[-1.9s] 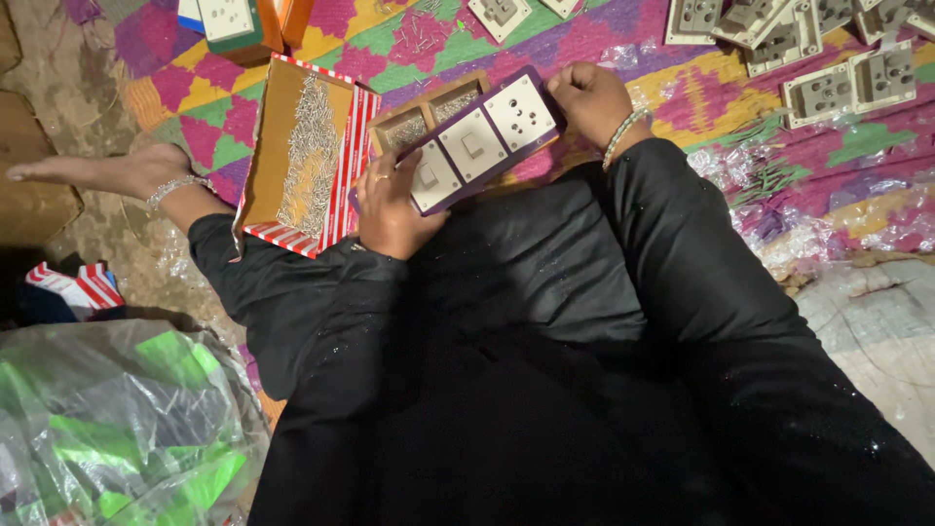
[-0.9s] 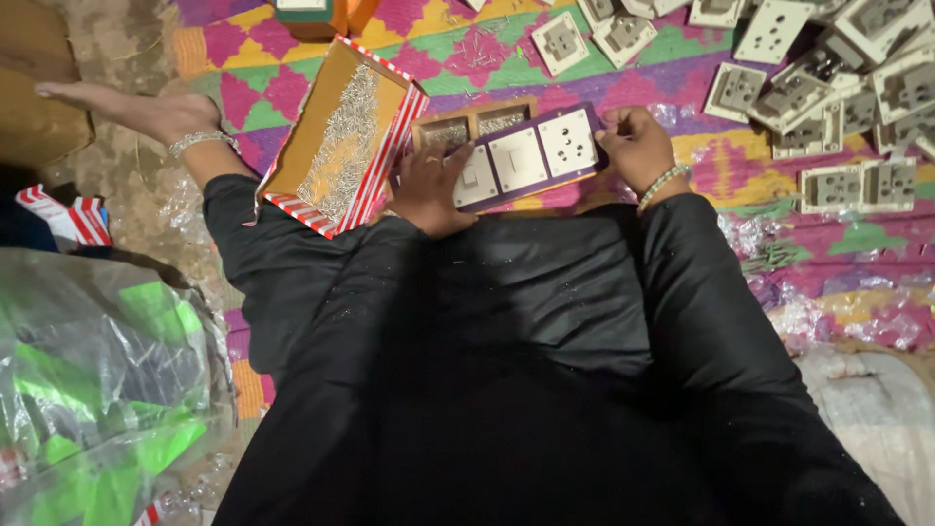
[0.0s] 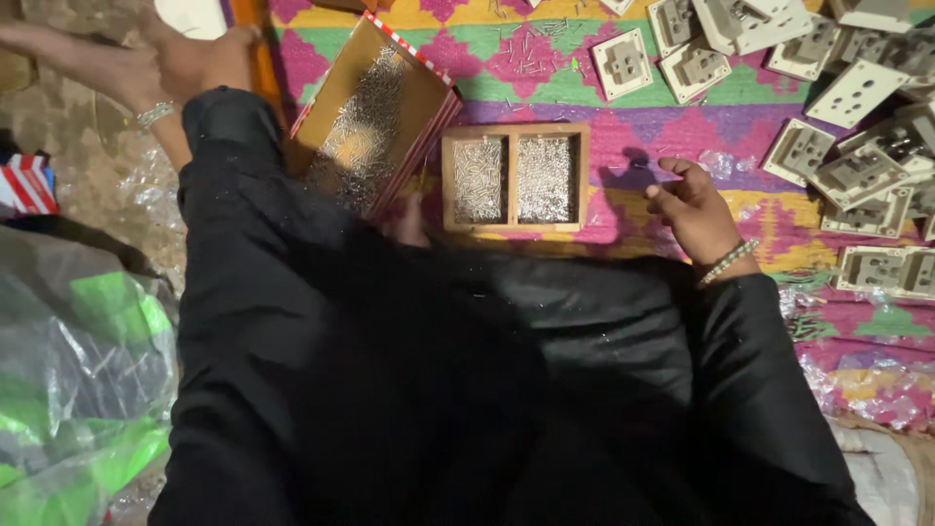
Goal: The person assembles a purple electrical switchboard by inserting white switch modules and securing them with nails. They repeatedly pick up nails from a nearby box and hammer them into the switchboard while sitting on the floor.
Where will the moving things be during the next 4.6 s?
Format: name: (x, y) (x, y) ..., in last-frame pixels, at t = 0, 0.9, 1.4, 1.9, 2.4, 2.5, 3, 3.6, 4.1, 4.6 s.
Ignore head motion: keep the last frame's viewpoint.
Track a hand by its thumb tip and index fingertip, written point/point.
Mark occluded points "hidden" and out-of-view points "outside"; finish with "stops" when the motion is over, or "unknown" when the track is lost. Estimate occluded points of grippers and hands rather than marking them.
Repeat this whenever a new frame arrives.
purple switchboard with white switches: (212, 18) (263, 42) stops
wooden two-compartment tray of nails: (514, 177) (514, 177) (514, 177) (571, 214) (612, 173) (609, 195) (632, 172) (562, 161) (555, 141) (555, 141)
left hand: (252, 34)/outside (395, 142)/(377, 114) (493, 230)/(488, 226) (531, 268)/(535, 261) (555, 244)/(554, 240) (556, 245)/(561, 236) (555, 237)/(559, 227) (519, 208)/(517, 189) (560, 331)/(557, 288) (529, 347)/(526, 295)
right hand: (651, 193)/(661, 167) (639, 216)/(645, 195) (632, 225)/(641, 209) (642, 236)/(642, 207) (663, 209)/(670, 193) (661, 209)/(667, 190) (677, 213)/(689, 184) (656, 205)/(669, 170) (653, 210)/(652, 200) (627, 255)/(634, 233)

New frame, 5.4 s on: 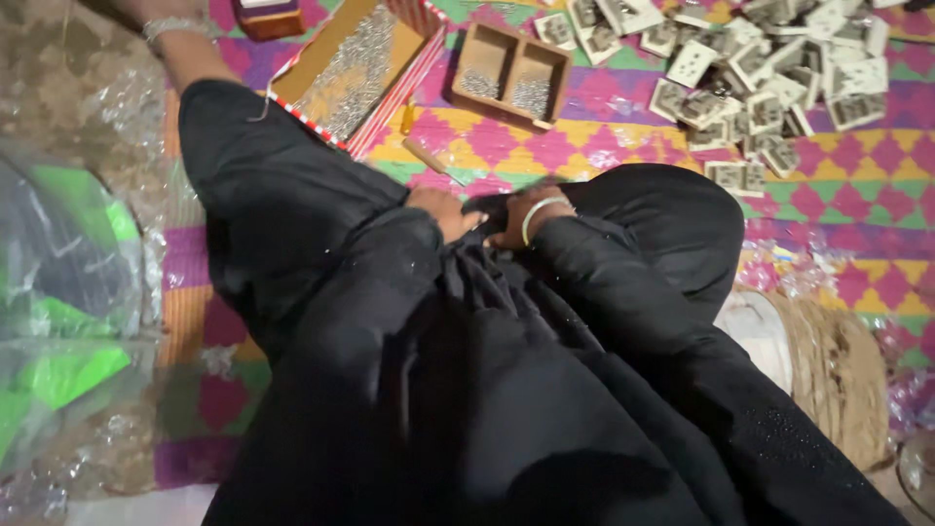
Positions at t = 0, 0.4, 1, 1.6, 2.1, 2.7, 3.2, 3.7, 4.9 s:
left hand: (483, 218)/(455, 209) (484, 225)/(449, 223) (436, 213)/(434, 212) (462, 191)/(461, 193) (465, 199)/(461, 201) (469, 204)/(467, 205) (479, 208)/(479, 209) (479, 204)/(476, 208) (482, 199)/(478, 206)
right hand: (490, 246)/(516, 212) (493, 253)/(519, 212) (512, 259)/(503, 220) (519, 251)/(492, 218) (498, 250)/(475, 233) (504, 205)/(492, 189) (485, 213)/(489, 210) (486, 210)/(489, 208) (485, 204)/(490, 199)

